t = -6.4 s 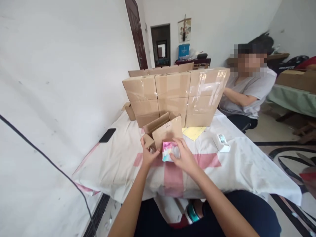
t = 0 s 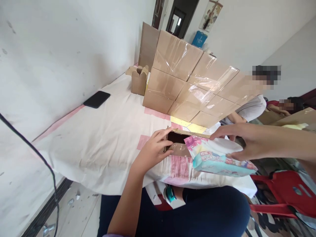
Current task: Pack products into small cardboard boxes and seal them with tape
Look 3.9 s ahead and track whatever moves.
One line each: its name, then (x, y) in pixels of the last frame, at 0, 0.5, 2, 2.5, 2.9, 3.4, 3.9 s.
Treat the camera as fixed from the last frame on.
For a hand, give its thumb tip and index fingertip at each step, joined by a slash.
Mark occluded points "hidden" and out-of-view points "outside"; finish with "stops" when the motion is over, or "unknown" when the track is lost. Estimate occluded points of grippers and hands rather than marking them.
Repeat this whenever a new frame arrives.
small cardboard box: (184, 144) (196, 153) (189, 141) (184, 135) (183, 130) (182, 134) (183, 136)
pink and blue wipes pack: hidden (205, 131) hidden (181, 138) (179, 138) (179, 141) (177, 142)
left hand: (173, 150)/(174, 149) (172, 154)/(173, 156) (166, 142)/(162, 146) (166, 139)/(160, 145) (166, 139)/(161, 145) (167, 141)/(161, 144) (167, 142)/(162, 145)

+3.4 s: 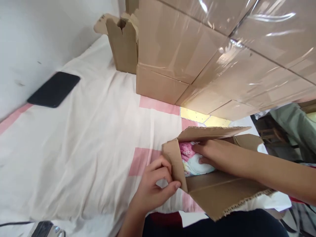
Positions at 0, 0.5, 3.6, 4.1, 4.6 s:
small cardboard box: (212, 168) (213, 172) (214, 172) (226, 191) (228, 193)
pink and blue wipes pack: (197, 160) (194, 161) (215, 189) (204, 179) (217, 191)
left hand: (180, 182)/(169, 188) (180, 183)/(170, 187) (182, 184)/(181, 171) (182, 184)/(180, 172) unknown
right hand: (203, 160)/(202, 159) (201, 168)/(196, 160) (230, 194)/(235, 199) (224, 188)/(225, 196) (230, 186)/(235, 191)

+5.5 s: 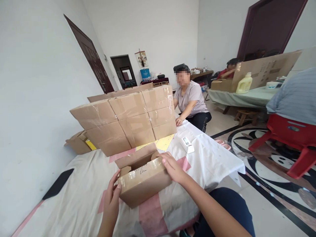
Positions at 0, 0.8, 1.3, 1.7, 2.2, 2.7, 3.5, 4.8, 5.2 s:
small cardboard box: (143, 176) (145, 176) (136, 165) stops
left hand: (118, 182)/(118, 171) (140, 183)/(137, 169) (193, 163)/(195, 154) (184, 139)/(184, 138) (182, 139)/(184, 138) (182, 139)/(184, 138) (184, 142)/(184, 138) (183, 142)/(184, 138) (187, 143)/(184, 138)
right hand: (162, 159)/(156, 158) (191, 139)/(192, 140) (189, 134)/(188, 137) (190, 140)/(190, 144) (189, 143)/(189, 146) (186, 143)/(189, 146) (189, 144)/(191, 147) (189, 149)/(192, 151) (190, 151)/(191, 152)

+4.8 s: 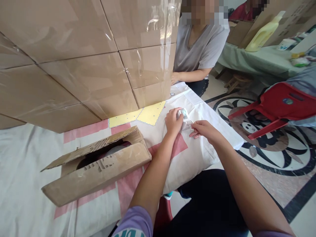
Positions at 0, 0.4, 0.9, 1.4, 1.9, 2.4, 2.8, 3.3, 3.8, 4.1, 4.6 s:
strip of clear tape: (189, 125) (188, 127) (188, 129) (188, 127) (189, 128) (186, 124) (138, 199) outside (54, 198) (69, 165) (81, 160)
left hand: (181, 115)/(182, 109) (186, 117)/(182, 108) (189, 122)/(182, 108) (189, 122)/(182, 108) (189, 121)/(181, 109) (184, 119)/(182, 116) (140, 211)/(130, 195) outside (39, 220)/(44, 226) (45, 178)/(40, 185) (61, 174)/(54, 179)
right hand: (188, 126)/(193, 128) (189, 127)/(189, 129) (189, 127)/(189, 129) (189, 128)/(191, 130) (190, 132)/(190, 134) (185, 126)/(187, 131) (145, 204)/(147, 207) (108, 229)/(99, 213) (106, 165)/(111, 138) (106, 162)/(110, 137) (110, 158)/(111, 138)

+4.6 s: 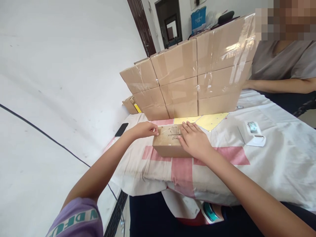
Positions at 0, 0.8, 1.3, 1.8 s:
small cardboard box: (173, 140) (174, 141) (174, 143) (174, 147)
left hand: (158, 134)/(154, 135) (153, 137)/(156, 129) (156, 146)/(159, 139) (154, 146)/(155, 139)
right hand: (180, 135)/(180, 126) (179, 136)/(180, 126) (179, 136)/(180, 130) (192, 161)/(192, 133)

